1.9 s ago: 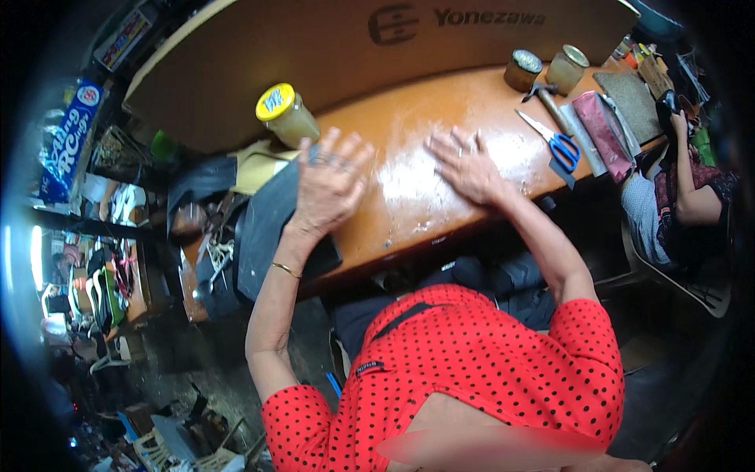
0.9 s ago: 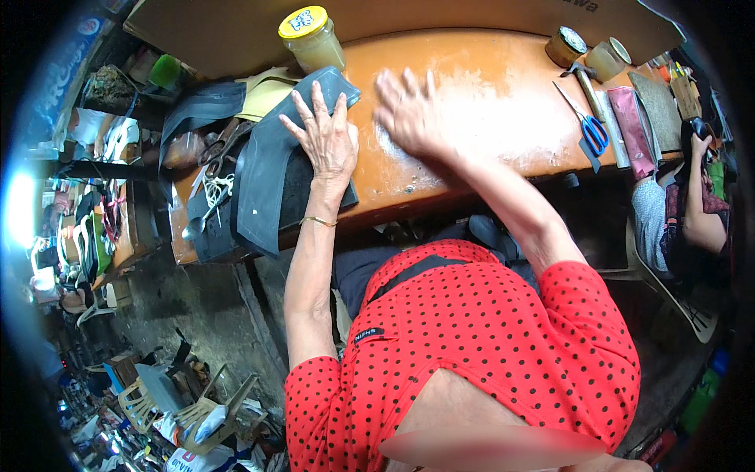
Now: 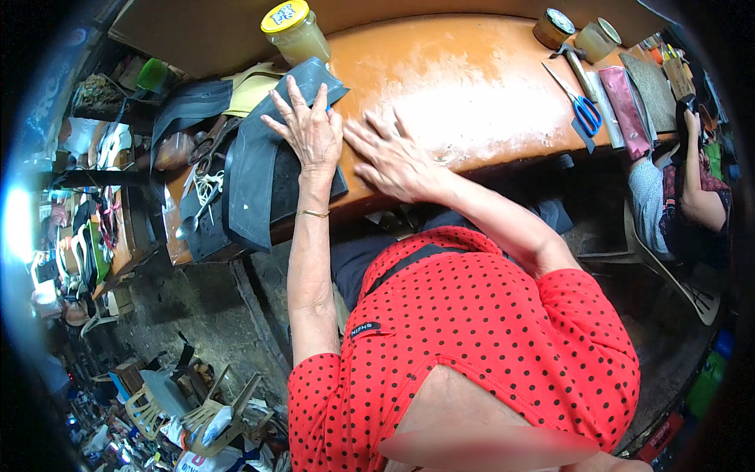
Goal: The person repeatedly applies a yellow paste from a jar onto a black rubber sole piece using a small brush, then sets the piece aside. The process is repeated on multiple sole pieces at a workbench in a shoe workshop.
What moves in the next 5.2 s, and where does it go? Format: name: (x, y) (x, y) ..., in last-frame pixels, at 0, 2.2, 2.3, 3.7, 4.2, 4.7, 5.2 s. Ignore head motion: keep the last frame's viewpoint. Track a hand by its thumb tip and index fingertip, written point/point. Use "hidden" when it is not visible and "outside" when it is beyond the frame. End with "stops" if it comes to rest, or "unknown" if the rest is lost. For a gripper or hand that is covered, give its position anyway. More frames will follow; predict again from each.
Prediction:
left hand: (329, 111)/(325, 86) (454, 92)/(444, 53) (454, 84)/(444, 47) (377, 210)/(377, 148) (378, 212)/(374, 151) unknown
right hand: (359, 169)/(351, 132) (495, 92)/(504, 60) (493, 94)/(502, 61) (404, 46)/(424, 20) (383, 113)/(381, 77) (406, 168)/(396, 132) (391, 90)/(400, 55)

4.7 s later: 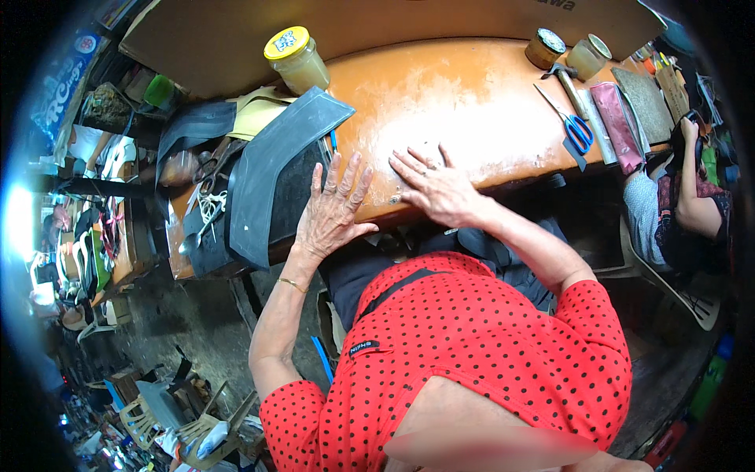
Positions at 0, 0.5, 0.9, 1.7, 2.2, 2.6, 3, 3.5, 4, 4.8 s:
right hand: (402, 192)/(393, 157) (388, 115)/(397, 81) (376, 142)/(377, 107) (363, 193)/(357, 155) (444, 197)/(439, 156) (474, 76)/(494, 56) (420, 152)/(417, 116) (400, 189)/(398, 147) (398, 109)/(407, 77) (470, 111)/(484, 87)

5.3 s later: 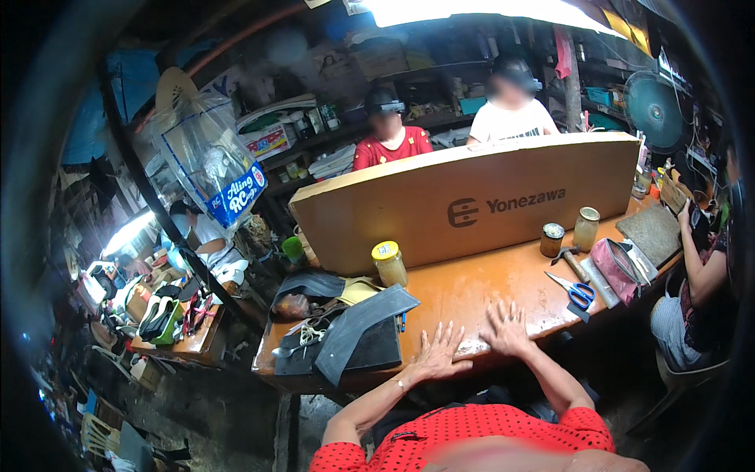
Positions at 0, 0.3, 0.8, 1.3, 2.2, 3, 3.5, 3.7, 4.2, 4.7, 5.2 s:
left hand: (470, 365)/(461, 329) (460, 361)/(465, 328) (467, 342)/(456, 311) (441, 400)/(453, 364) (388, 373)/(361, 334) (353, 369)/(347, 322) (437, 383)/(430, 336) (424, 385)/(432, 340) unknown
right hand: (481, 336)/(491, 310) (518, 304)/(517, 298) (504, 320)/(505, 299) (476, 320)/(480, 296) (431, 342)/(433, 315) (503, 315)/(510, 295) (511, 292)/(524, 270) (518, 298)/(536, 275) (506, 294)/(530, 277) (472, 288)/(490, 266) (429, 351)/(417, 322)

